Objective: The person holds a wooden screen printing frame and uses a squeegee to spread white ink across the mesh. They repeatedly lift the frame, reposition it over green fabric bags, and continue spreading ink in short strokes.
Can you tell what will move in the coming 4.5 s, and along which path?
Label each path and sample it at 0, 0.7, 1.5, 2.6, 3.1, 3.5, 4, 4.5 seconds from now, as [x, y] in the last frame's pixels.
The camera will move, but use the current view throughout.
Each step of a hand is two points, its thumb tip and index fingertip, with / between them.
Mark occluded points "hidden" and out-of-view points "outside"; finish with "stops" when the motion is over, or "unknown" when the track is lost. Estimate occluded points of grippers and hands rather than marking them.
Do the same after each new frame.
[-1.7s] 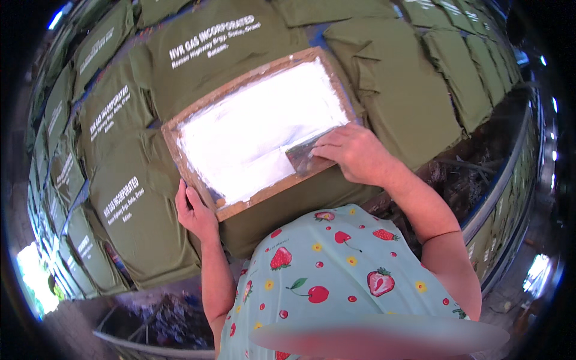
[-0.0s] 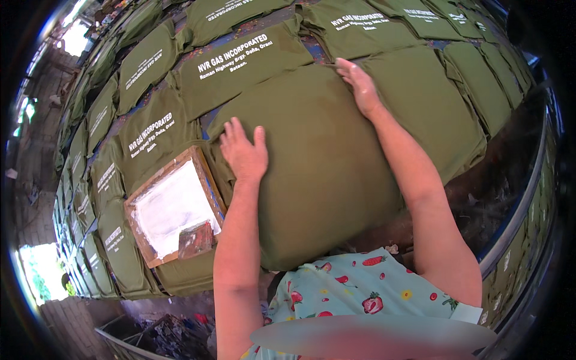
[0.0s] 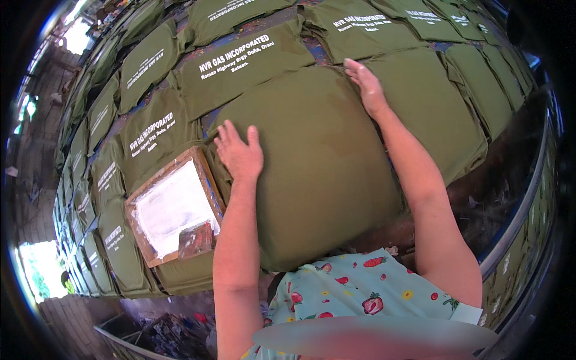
wooden screen printing frame: [175, 206] [175, 206] [175, 206] [186, 213] [183, 214] [190, 209] [256, 204] [366, 257]
left hand: [252, 129]/[225, 123] [250, 133]/[223, 128] [138, 243]/[122, 237] [154, 244]/[143, 237] [152, 247]/[143, 244] [152, 246]/[141, 244] [182, 249]/[164, 231] [270, 268]/[265, 245]
right hand: [362, 65]/[348, 60] [387, 62]/[365, 58] [241, 102]/[240, 90] [145, 152]/[167, 150] [138, 160]/[163, 155] [181, 106]/[184, 95] [390, 233]/[376, 207] [438, 320]/[431, 298]

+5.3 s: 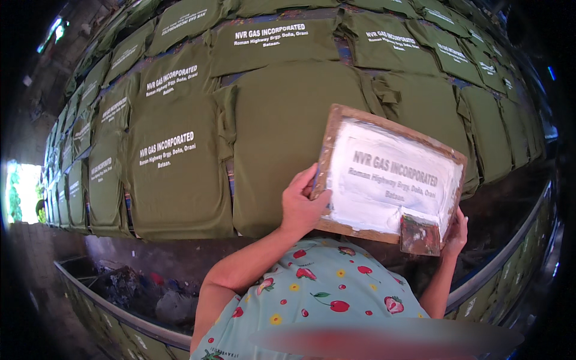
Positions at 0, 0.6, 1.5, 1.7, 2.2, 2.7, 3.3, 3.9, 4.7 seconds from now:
wooden screen printing frame: [392, 177] [330, 135] [301, 125] [301, 125] [301, 126] [301, 126] [301, 125] [302, 126] [301, 120]
left hand: [329, 190]/[317, 164] [256, 158]/[245, 138] [234, 157]/[223, 139] [234, 158]/[223, 140] [235, 157]/[224, 138] [235, 156]/[224, 139] [236, 155]/[224, 137] [236, 152]/[225, 134] [235, 145]/[223, 128]
right hand: [465, 218]/[454, 204] [425, 156]/[414, 142] [390, 129]/[382, 121] [387, 130]/[381, 120] [386, 131]/[382, 120] [386, 130]/[382, 120] [386, 132]/[383, 121] [388, 130]/[383, 121] [387, 128]/[387, 117]

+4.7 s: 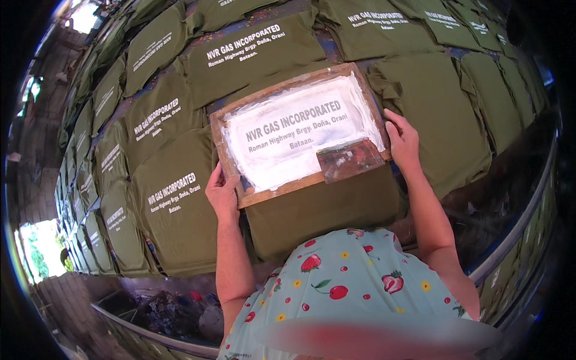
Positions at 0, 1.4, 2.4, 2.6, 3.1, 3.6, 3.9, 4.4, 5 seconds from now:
ink-stained squeegee: [350, 160] [257, 112] [292, 132] [309, 163] [318, 95] [327, 151] [270, 104] [272, 141] [345, 137]
left hand: [237, 174]/[221, 159] [268, 191]/[235, 165] [259, 199]/[228, 173] [259, 199]/[227, 174] [258, 201]/[224, 178] [259, 200]/[227, 175] [262, 199]/[230, 172] [261, 200]/[228, 173] [255, 201]/[223, 176]
right hand: [389, 124]/[386, 110] [274, 111]/[257, 108] [317, 126]/[297, 127] [335, 158]/[312, 157] [339, 90]/[319, 88] [353, 143]/[331, 142] [287, 101]/[269, 98] [283, 119]/[271, 132] [367, 127]/[351, 131]

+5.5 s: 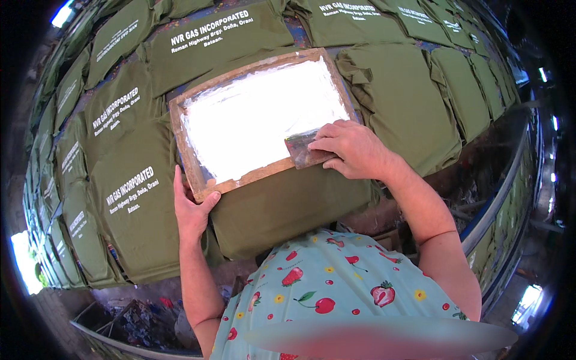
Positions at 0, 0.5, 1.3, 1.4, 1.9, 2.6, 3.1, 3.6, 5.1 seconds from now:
wooden screen printing frame: [264, 121] [266, 116] [264, 118] [264, 117] [260, 115] [257, 108] [387, 161] [431, 189] [449, 173]
left hand: [218, 191]/[184, 166] [184, 165]/[179, 160] [185, 169]/[179, 167] [184, 168]/[179, 166] [182, 172]/[177, 170] [181, 157]/[175, 154] [317, 183]/[298, 156] [390, 201]/[370, 163] [343, 65]/[314, 48]
right hand: [328, 159]/[315, 146] [314, 25]/[282, 36] [266, 23]/[245, 54] [266, 23]/[245, 53] [267, 21]/[246, 49] [363, 98]/[347, 91] [462, 198]/[455, 178] [469, 233]/[467, 216] [497, 181]/[489, 169]

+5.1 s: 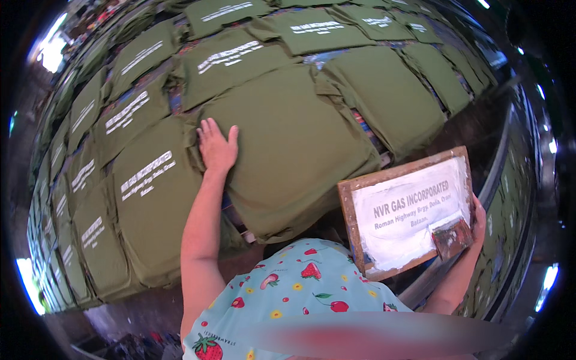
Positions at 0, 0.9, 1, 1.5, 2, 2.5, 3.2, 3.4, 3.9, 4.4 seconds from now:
wooden screen printing frame: [410, 214] [428, 197] [428, 196] [424, 191] [401, 187] [309, 183] [282, 164] stops
left hand: [234, 129]/[207, 120] [352, 112]/[334, 88] [352, 113]/[334, 88] [386, 241]/[385, 227] [348, 224]/[329, 199] [247, 235]/[227, 216] [232, 219]/[214, 205] [232, 219]/[214, 205] [233, 214]/[215, 203] [232, 211]/[215, 198]
right hand: [480, 206]/[469, 192] [488, 185]/[476, 174] [488, 182]/[475, 172] [484, 174]/[471, 167] [475, 181]/[464, 174] [397, 165]/[385, 157] [363, 149]/[355, 138] [363, 149]/[356, 139] [365, 144]/[358, 137] [363, 141]/[357, 134]

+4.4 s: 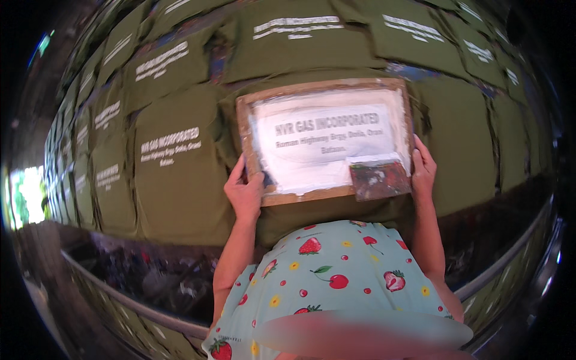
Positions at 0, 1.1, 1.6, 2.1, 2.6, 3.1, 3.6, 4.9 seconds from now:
wooden screen printing frame: [328, 139] [328, 134] stops
ink-stained squeegee: [380, 179] [376, 174] [380, 175] [380, 175] [380, 175] [375, 162] [292, 114] [352, 164]
left hand: [259, 174]/[244, 154] [258, 168]/[243, 146] [264, 162]/[250, 142] [271, 161]/[255, 141] [265, 159]/[249, 141] [257, 159]/[242, 141] [257, 157]/[247, 142] [250, 162]/[241, 145]
right hand: [416, 150]/[413, 137] [393, 193]/[391, 176] [322, 145]/[301, 129] [312, 125]/[289, 114] [347, 141]/[328, 121] [394, 168]/[384, 158] [318, 115]/[300, 110] [381, 164]/[365, 156]

